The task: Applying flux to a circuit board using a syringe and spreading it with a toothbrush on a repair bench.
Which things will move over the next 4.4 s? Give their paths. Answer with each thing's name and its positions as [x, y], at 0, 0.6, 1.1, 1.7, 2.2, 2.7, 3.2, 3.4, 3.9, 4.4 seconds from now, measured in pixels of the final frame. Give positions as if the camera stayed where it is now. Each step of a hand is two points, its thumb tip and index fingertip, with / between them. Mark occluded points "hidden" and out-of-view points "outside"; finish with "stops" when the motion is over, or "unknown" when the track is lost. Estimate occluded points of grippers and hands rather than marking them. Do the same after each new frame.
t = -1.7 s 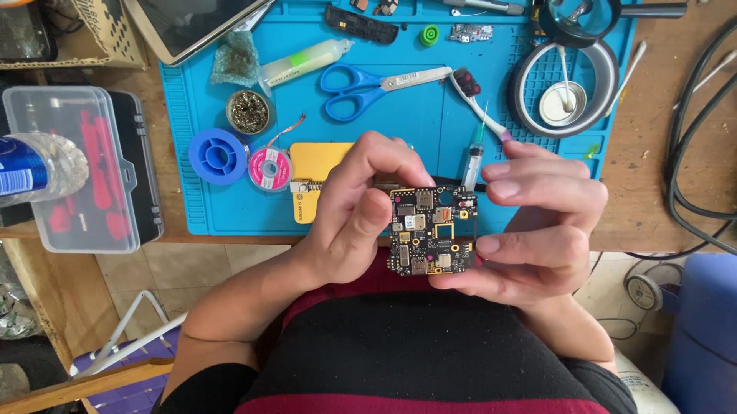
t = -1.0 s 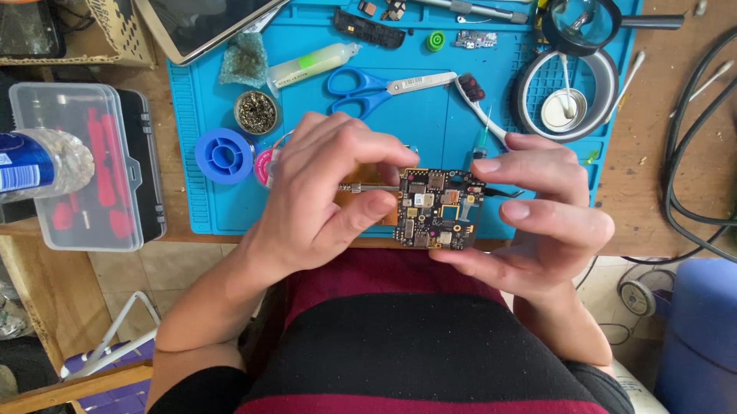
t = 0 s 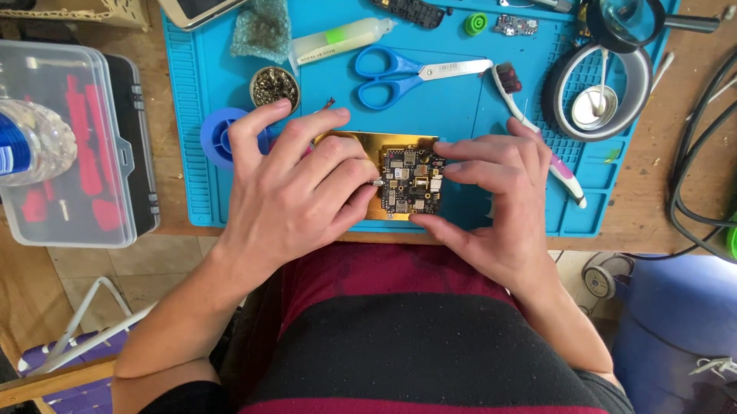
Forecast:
gold circuit board holder: [375, 173] [375, 177] [375, 178] [375, 178] [373, 204] [375, 202] [371, 198] stops
left hand: [374, 168]/[363, 172] [371, 168]/[363, 174] [370, 169]/[363, 173] [369, 167]/[362, 173] [394, 207]/[408, 153] [413, 201]/[417, 153] [407, 202]/[402, 160] [406, 204]/[395, 166] stops
right hand: [412, 218]/[456, 174] [406, 219]/[439, 165] [409, 225]/[447, 169] [410, 224]/[451, 170] [409, 224]/[438, 157] [412, 218]/[440, 154] [421, 215]/[443, 163] [421, 213]/[444, 170] [422, 214]/[446, 176] [423, 215]/[447, 179]

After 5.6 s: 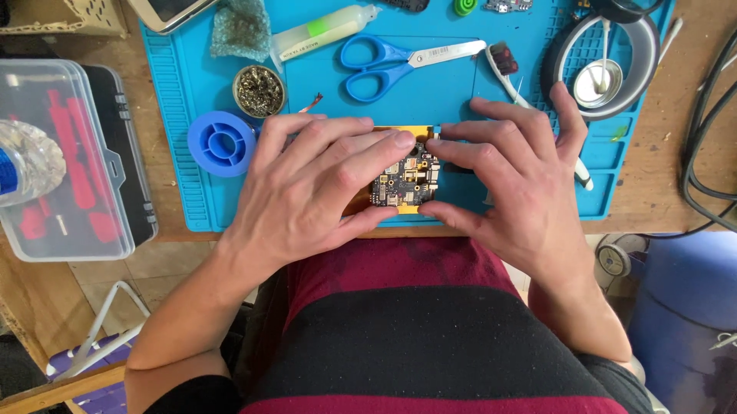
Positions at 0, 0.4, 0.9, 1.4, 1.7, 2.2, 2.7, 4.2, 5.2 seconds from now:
gold circuit board holder: [363, 195] [367, 195] [366, 190] [366, 188] [365, 188] [364, 188] [364, 187] [371, 173] [370, 174]
left hand: [400, 197]/[398, 143] [396, 186]/[404, 142] [398, 183]/[404, 133] [402, 189]/[397, 129] [402, 188]/[396, 130] [400, 188]/[400, 129] [405, 187]/[397, 126] [365, 161]/[381, 132] [363, 161]/[378, 153]
right hand: [418, 209]/[433, 145] [420, 205]/[434, 144] [415, 198]/[437, 142] [412, 204]/[435, 136] [413, 202]/[434, 137] [415, 201]/[433, 138] [420, 201]/[435, 138] [398, 209]/[403, 128] [397, 211]/[403, 136]

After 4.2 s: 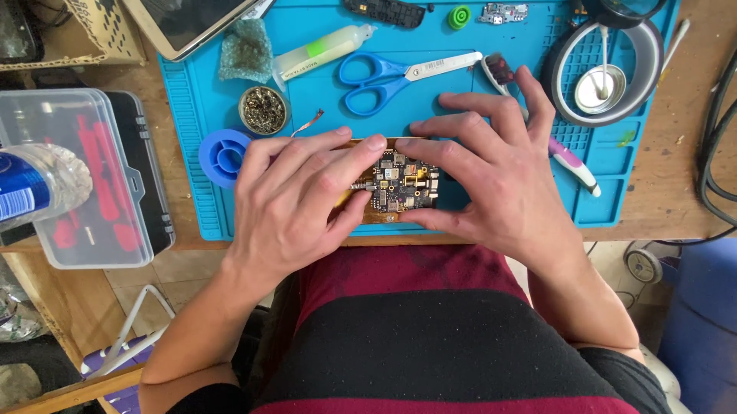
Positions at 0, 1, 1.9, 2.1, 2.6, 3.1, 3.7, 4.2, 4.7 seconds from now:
left hand: [363, 173]/[376, 145] [362, 172]/[373, 165] [363, 169]/[377, 156] [371, 170]/[381, 158] [371, 170]/[381, 157] [362, 182]/[369, 152] [386, 226]/[371, 166] [386, 225]/[362, 163] [395, 226]/[375, 197]
right hand: [396, 218]/[399, 140] [395, 220]/[400, 147] [394, 224]/[400, 144] [393, 218]/[403, 145] [407, 236]/[427, 143] [404, 223]/[428, 140] [429, 251]/[470, 118] [436, 251]/[461, 122] [428, 252]/[484, 162]

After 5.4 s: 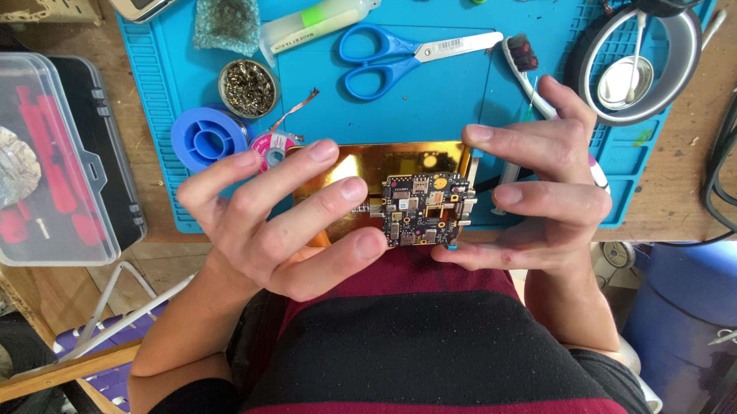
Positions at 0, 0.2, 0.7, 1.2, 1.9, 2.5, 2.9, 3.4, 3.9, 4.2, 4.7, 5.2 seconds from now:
black circuit board: [425, 210] [423, 207] [415, 180] [417, 173] [421, 171] stops
gold circuit board holder: [379, 191] [378, 191] [376, 177] [373, 170] [379, 170] [385, 169] stops
flux syringe with green label: [318, 21] [318, 21] [318, 21] [318, 21] [318, 21] [318, 21] [318, 21] [318, 21] [318, 21] [325, 21] [434, 184] [489, 275]
small syringe with teal needle: [509, 175] [509, 175] [509, 175] [509, 175] [509, 175] [509, 175] [515, 179] [487, 156] stops
left hand: [360, 231]/[372, 238] [388, 248]/[374, 229] [407, 224]/[391, 173] [393, 191]/[410, 148] [398, 204]/[406, 143] [394, 215]/[407, 146] [397, 214]/[413, 153] [402, 268]/[365, 241] [337, 63]/[335, 5] [324, 42]/outside [459, 230]/[438, 173] [501, 330]/[488, 265]
right hand: [434, 253]/[514, 199] [435, 265]/[502, 193] [423, 238]/[459, 155] [422, 220]/[453, 147] [569, 215]/[600, 196] [477, 226]/[506, 187] [475, 229]/[495, 220] [490, 238]/[519, 234] [486, 226]/[513, 229] [482, 225]/[505, 223] [486, 287]/[584, 255] [496, 294]/[517, 301]

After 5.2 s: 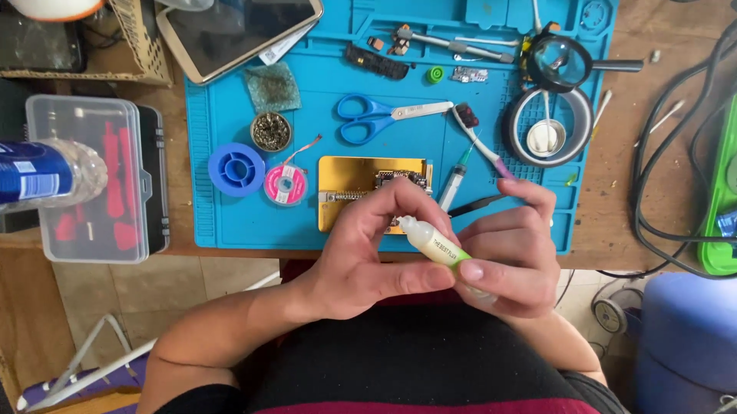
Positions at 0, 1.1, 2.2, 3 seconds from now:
flux syringe with green label: [447, 255] [427, 219] [425, 230] [424, 228]
left hand: [449, 277]/[440, 236] [337, 250]/[352, 255] [340, 251]/[358, 251] [338, 250]/[358, 250]
right hand: [453, 271]/[466, 270] [428, 228]/[439, 207] [418, 244]/[434, 217] [418, 242]/[434, 215]

